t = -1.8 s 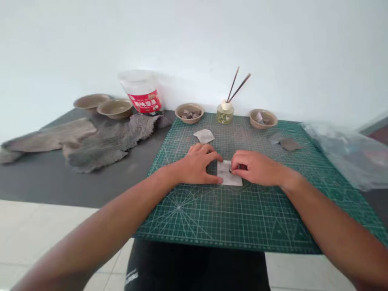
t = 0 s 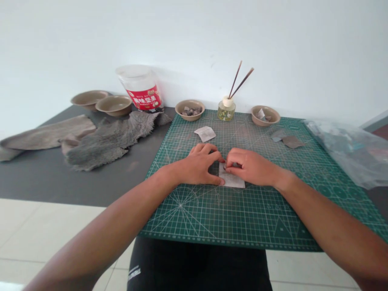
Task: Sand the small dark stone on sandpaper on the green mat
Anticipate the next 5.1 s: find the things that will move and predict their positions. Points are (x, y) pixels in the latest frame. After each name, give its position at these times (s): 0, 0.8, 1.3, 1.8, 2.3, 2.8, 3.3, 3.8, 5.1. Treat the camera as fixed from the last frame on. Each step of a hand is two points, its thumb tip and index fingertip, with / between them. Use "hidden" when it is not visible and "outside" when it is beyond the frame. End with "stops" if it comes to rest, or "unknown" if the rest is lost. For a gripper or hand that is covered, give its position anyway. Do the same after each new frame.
small dark stone: (225, 168) (234, 179) (230, 163) (228, 175) (226, 172) (234, 173) (229, 172) (231, 174) (232, 177)
right hand: (231, 170)/(233, 172) (233, 179)/(237, 181) (234, 169)/(236, 171) (232, 176)/(235, 178) (231, 174)/(234, 177) (232, 177)/(236, 179) stops

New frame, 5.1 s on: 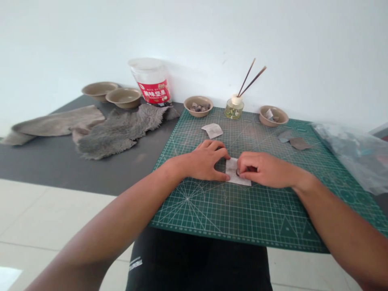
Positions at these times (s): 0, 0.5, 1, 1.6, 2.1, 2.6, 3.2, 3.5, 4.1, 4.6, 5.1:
small dark stone: (238, 173) (232, 159) (235, 176) (239, 170) (230, 165) (238, 168) (238, 164) (238, 162) (236, 159) (231, 171) (238, 165)
right hand: (238, 174)/(241, 175) (237, 164)/(239, 166) (236, 174)/(239, 175) (238, 173)/(241, 174) (237, 167)/(240, 168) (237, 172)/(240, 174) (237, 169)/(240, 170) (237, 167)/(240, 169) (238, 166)/(241, 168) (237, 171)/(240, 174) (238, 171)/(241, 172)

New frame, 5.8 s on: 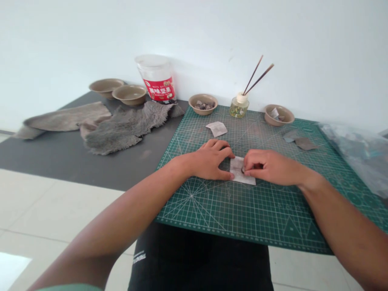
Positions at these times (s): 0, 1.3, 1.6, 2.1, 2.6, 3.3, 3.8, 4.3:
small dark stone: (244, 170) (244, 170) (242, 164) (234, 169) (240, 161) (243, 170) (245, 143) (245, 144)
left hand: (231, 179)/(233, 158) (232, 178)/(233, 158) (231, 178)/(233, 157) (231, 178)/(233, 159) (232, 178)/(233, 158) (231, 178)/(233, 158) (249, 151)/(242, 142) (248, 150)/(249, 142)
right hand: (241, 172)/(245, 174) (243, 173)/(247, 175) (242, 169)/(246, 171) (240, 168)/(242, 171) (240, 166)/(243, 168) (242, 172)/(246, 173) (251, 144)/(251, 141) (253, 144)/(252, 141)

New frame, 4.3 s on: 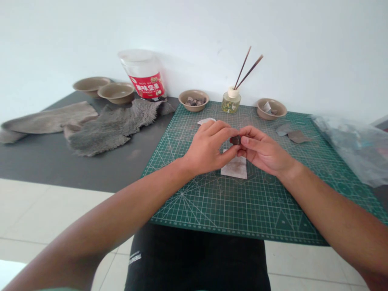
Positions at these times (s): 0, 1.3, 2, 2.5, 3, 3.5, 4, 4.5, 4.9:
small dark stone: (235, 140) (245, 148) (242, 138) (240, 137) (239, 140) (230, 155) (231, 157) (232, 156) (232, 161)
left hand: (238, 146)/(239, 138) (236, 127)/(241, 137) (234, 131)/(238, 123) (241, 137)/(238, 136) (236, 151)/(244, 124) (226, 162)/(229, 154) (224, 167)/(227, 151) (224, 168)/(227, 150) (224, 171)/(227, 152)
right hand: (242, 140)/(242, 136) (252, 149)/(250, 143) (248, 140)/(245, 132) (243, 140)/(245, 135) (241, 142)/(242, 139) (230, 161)/(231, 158) (233, 160)/(231, 159) (233, 161)/(233, 164) (233, 163)/(234, 167)

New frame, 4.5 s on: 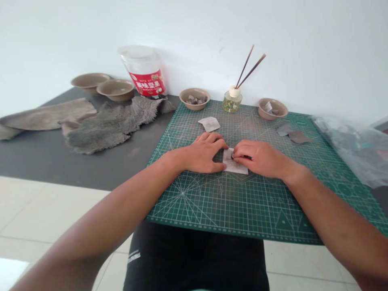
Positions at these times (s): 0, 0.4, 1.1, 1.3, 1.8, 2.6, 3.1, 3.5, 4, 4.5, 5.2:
small dark stone: (233, 156) (233, 161) (229, 165) (232, 158) (232, 155) (234, 166) (231, 156) (229, 164) (235, 153) (231, 167) (230, 165)

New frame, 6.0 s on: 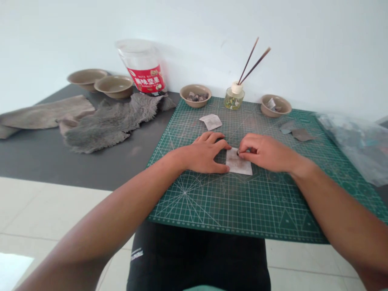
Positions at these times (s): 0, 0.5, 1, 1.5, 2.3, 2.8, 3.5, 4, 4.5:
small dark stone: (238, 153) (234, 160) (241, 151) (234, 165) (234, 152) (239, 166) (238, 169) (239, 153) (235, 169)
right hand: (240, 159)/(242, 162) (239, 159)/(240, 162) (241, 157)/(243, 159) (239, 163)/(240, 166) (239, 157)/(240, 159) (239, 167)/(243, 169) (239, 167)/(242, 169) (241, 157)/(244, 161) (238, 166)/(241, 168)

